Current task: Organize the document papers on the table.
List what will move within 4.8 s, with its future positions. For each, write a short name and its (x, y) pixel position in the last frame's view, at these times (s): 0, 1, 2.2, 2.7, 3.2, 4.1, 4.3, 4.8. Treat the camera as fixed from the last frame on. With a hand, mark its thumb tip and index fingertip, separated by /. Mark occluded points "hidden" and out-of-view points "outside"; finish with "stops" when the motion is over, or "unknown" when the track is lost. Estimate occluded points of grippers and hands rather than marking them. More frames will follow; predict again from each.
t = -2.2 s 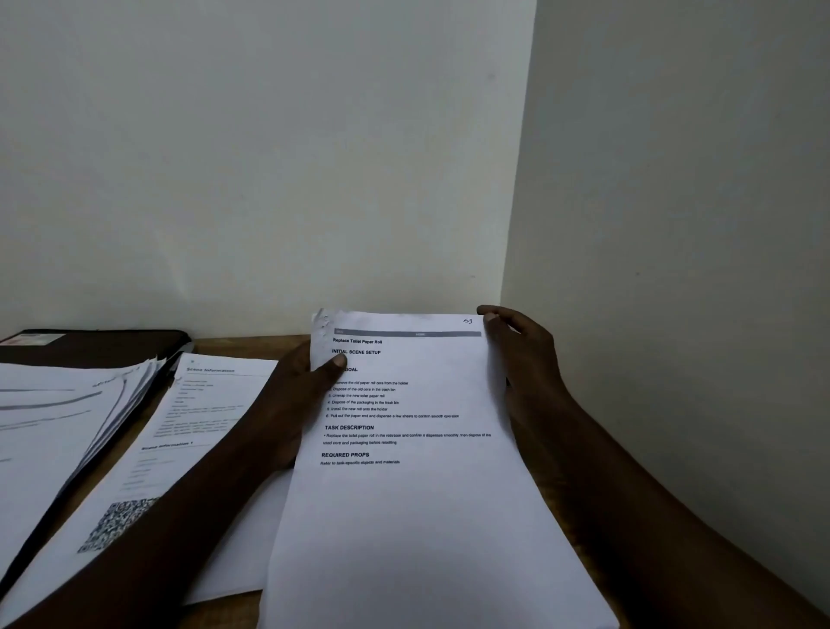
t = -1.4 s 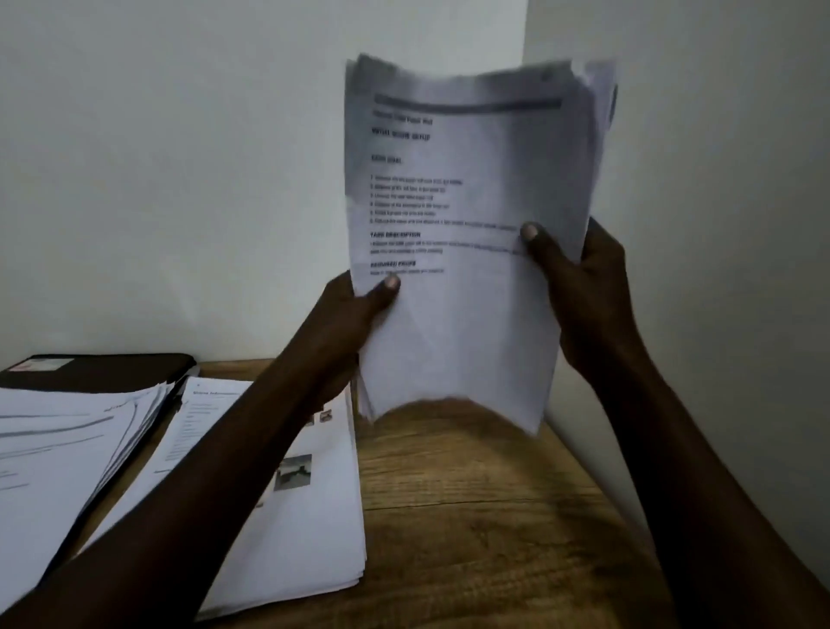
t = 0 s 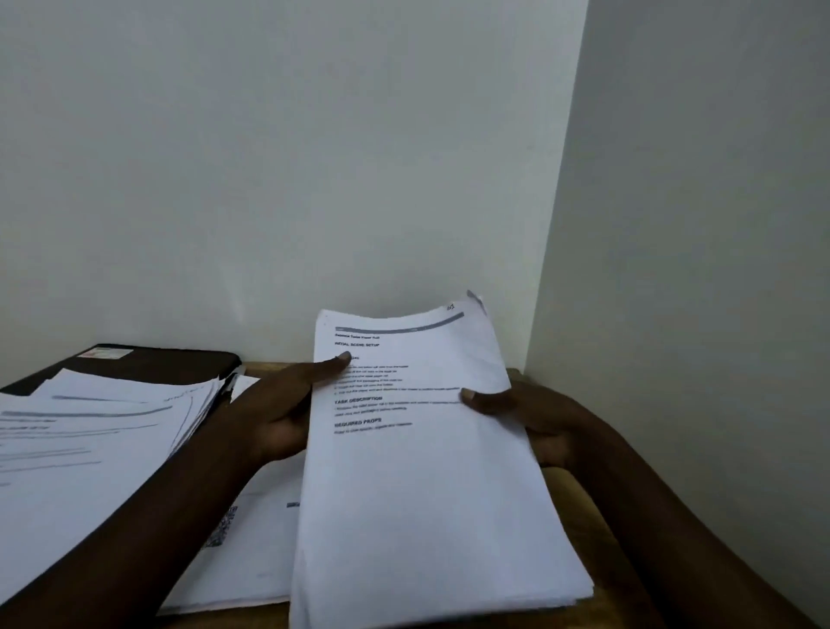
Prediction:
stack of printed task sheets: (421, 454) (411, 486) (406, 474) (407, 472) (404, 468) (406, 470) (403, 469) (401, 465)
left hand: (352, 368)/(372, 369) (355, 407)/(359, 405) (336, 404)/(347, 400) (334, 399)/(343, 393) (327, 395)/(337, 388) (331, 394)/(341, 387) (332, 395)/(338, 385) (325, 391)/(335, 381)
right hand: (458, 401)/(455, 393) (469, 384)/(477, 392) (470, 386)/(479, 366) (463, 389)/(477, 376) (465, 386)/(471, 389) (473, 379)/(491, 360) (470, 382)/(483, 358) (467, 374)/(474, 374)

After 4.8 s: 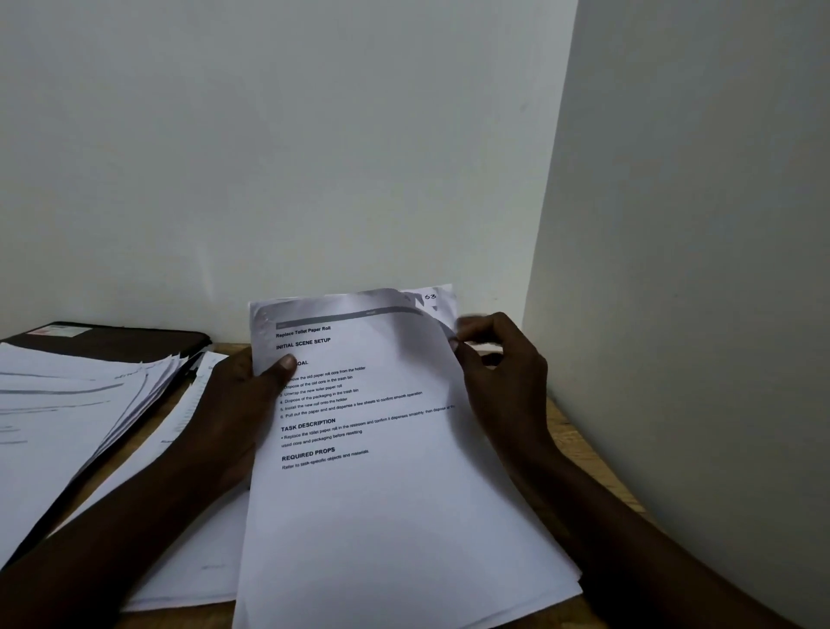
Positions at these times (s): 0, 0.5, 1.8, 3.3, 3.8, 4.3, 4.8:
left hand: (293, 362)/(306, 352) (300, 361)/(310, 353) (316, 363)/(316, 354) (306, 362)/(315, 353) (302, 363)/(312, 356) (299, 360)/(309, 352) (317, 357)/(314, 353)
right hand: (452, 343)/(459, 341) (438, 349)/(481, 319) (446, 342)/(485, 322) (470, 345)/(487, 328) (473, 347)/(472, 329) (465, 335)/(470, 335) (444, 341)/(485, 316)

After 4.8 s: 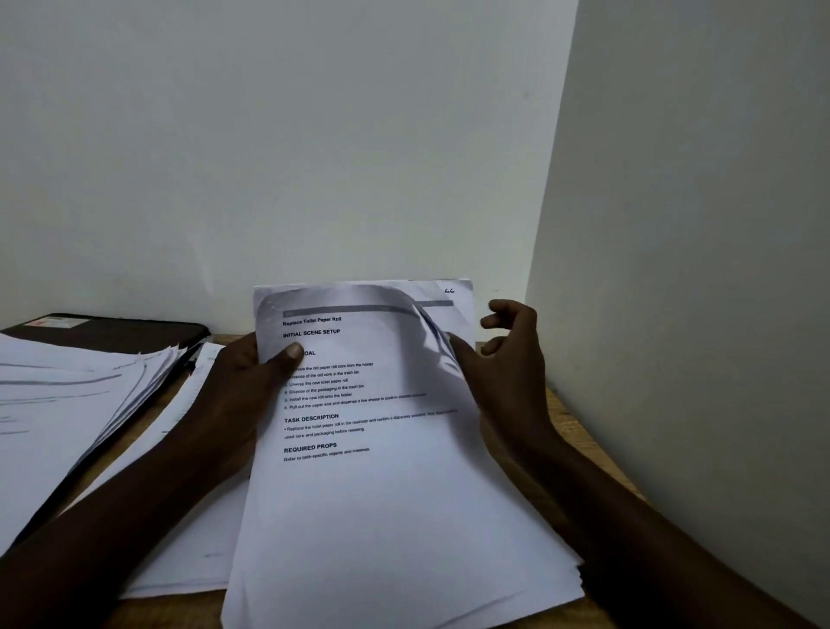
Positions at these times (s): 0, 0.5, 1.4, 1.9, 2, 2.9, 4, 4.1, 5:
stack of printed task sheets: (379, 438) (379, 438) (378, 438) (377, 440) (377, 440) (394, 441) (488, 279) (493, 255) (509, 294)
left hand: (316, 346)/(314, 344) (302, 354)/(314, 343) (319, 347)/(315, 342) (300, 354)/(311, 347) (299, 352)/(311, 346) (322, 329)/(340, 324) (429, 210)/(424, 189) (434, 195)/(426, 175) (464, 280)/(465, 256)
right hand: (445, 331)/(486, 306) (469, 336)/(480, 308) (457, 329)/(474, 318) (474, 335)/(466, 342) (473, 332)/(463, 331) (475, 292)/(461, 292) (575, 188)/(567, 180) (589, 161)/(574, 147) (571, 245)/(577, 198)

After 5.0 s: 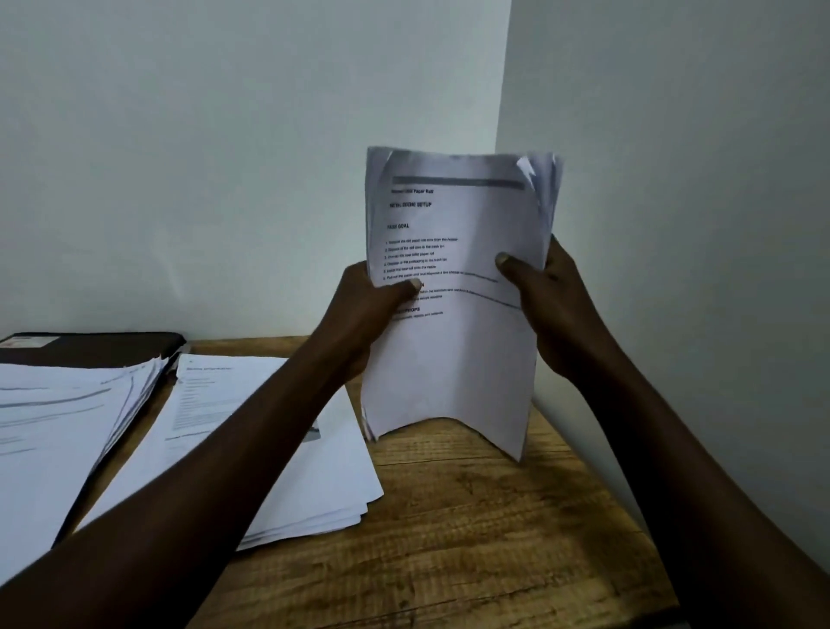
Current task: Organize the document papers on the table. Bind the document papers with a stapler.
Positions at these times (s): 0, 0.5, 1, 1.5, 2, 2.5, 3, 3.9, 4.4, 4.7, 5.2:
stack of printed task sheets: (456, 296) (471, 295) (370, 439) (336, 459) (356, 458) (349, 456) (307, 489) (292, 454) (324, 441) (351, 471) (362, 503)
small blue and silver stapler: (176, 359) (176, 359) (176, 359) (176, 359) (176, 359) (176, 359) (171, 350) (193, 336) (278, 273) (358, 342) (332, 359)
left hand: (419, 286)/(419, 266) (411, 301)/(418, 276) (266, 359)/(285, 347) (258, 358)/(271, 345) (265, 380)/(279, 383) (268, 380)/(277, 384) (238, 387)/(248, 381) (229, 375)/(239, 384) (242, 354)/(252, 365) (284, 376)/(292, 383) (308, 397)/(317, 403)
right hand: (502, 255)/(505, 216) (509, 192)/(501, 187) (391, 334)/(385, 341) (404, 324)/(386, 320) (416, 338)/(398, 344) (188, 322)/(182, 325) (166, 370)/(164, 353) (180, 334)/(168, 339) (289, 258)/(289, 255) (365, 310)/(354, 317) (330, 357)/(347, 361)

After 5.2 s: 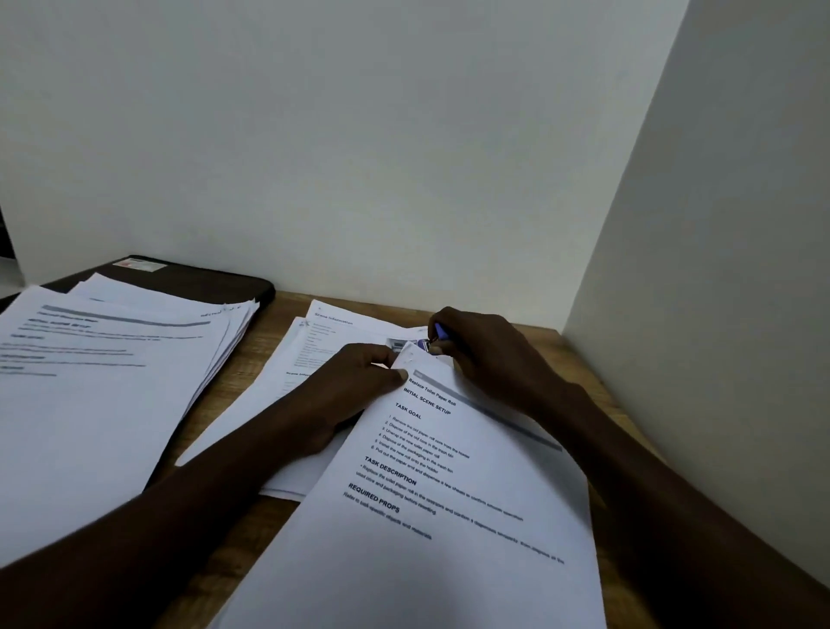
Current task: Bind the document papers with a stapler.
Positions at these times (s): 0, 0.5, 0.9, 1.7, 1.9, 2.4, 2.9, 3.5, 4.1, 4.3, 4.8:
stack of printed task sheets: (447, 499) (435, 509) (432, 499) (431, 500) (429, 502) (426, 505) (428, 501) stops
small blue and silver stapler: (436, 338) (431, 346) (453, 332) (431, 350) (427, 349) (424, 366) (422, 367) (433, 349) (427, 363) (428, 360) (428, 369)
left hand: (404, 374)/(412, 382) (402, 377)/(407, 388) (389, 380)/(392, 389) (411, 370)/(411, 377) (412, 370)/(412, 379) (410, 370)/(398, 386) (401, 358)/(396, 365) (406, 359)/(411, 343) (406, 354)/(400, 324) (409, 354)/(403, 324) (411, 363)/(406, 359)
right hand: (434, 337)/(450, 344) (430, 348)/(419, 348) (453, 309)/(448, 314) (418, 360)/(407, 341) (413, 362)/(407, 362) (420, 368)/(408, 361) (415, 375)/(413, 355) (433, 369)/(428, 336) (424, 375)/(421, 344) (424, 371)/(421, 340) (429, 383)/(424, 351)

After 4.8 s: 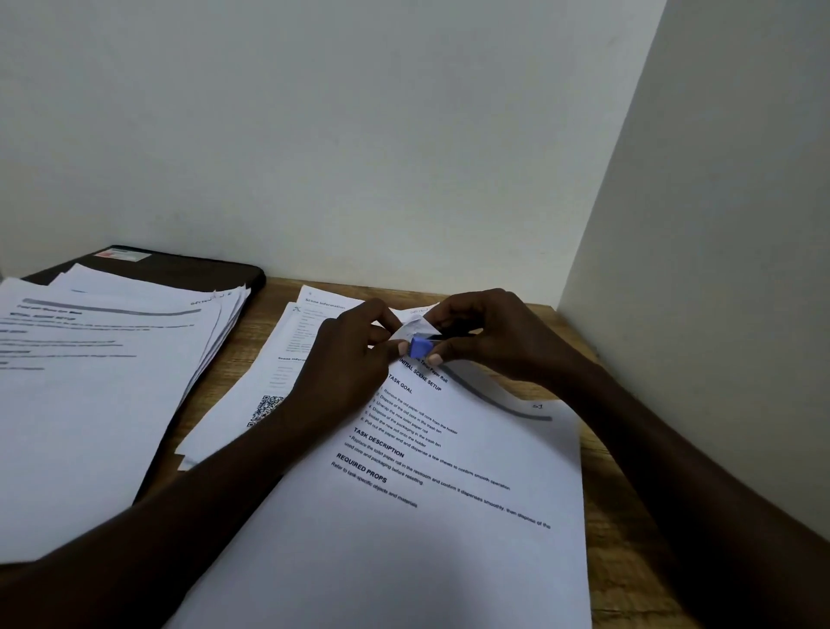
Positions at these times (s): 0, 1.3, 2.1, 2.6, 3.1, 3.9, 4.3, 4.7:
stack of printed task sheets: (431, 473) (436, 473) (431, 481) (417, 478) (381, 453) (513, 418) (572, 414) (568, 421)
small blue and silver stapler: (424, 346) (425, 349) (446, 374) (481, 348) hidden hidden (378, 362) (378, 362)
left hand: (407, 341)/(401, 338) (419, 368)/(405, 303) (418, 354)/(417, 335) (401, 346)/(397, 345) (370, 302)/(354, 295) (420, 277)/(420, 275) (485, 294)/(472, 298) (497, 325)/(459, 291)
right hand: (426, 361)/(419, 328) (427, 363)/(424, 327) (454, 390)/(435, 307) (492, 359)/(477, 291) (408, 316)/(398, 290) (637, 289)/(599, 282) (553, 422)/(578, 362) (577, 409)/(595, 386)

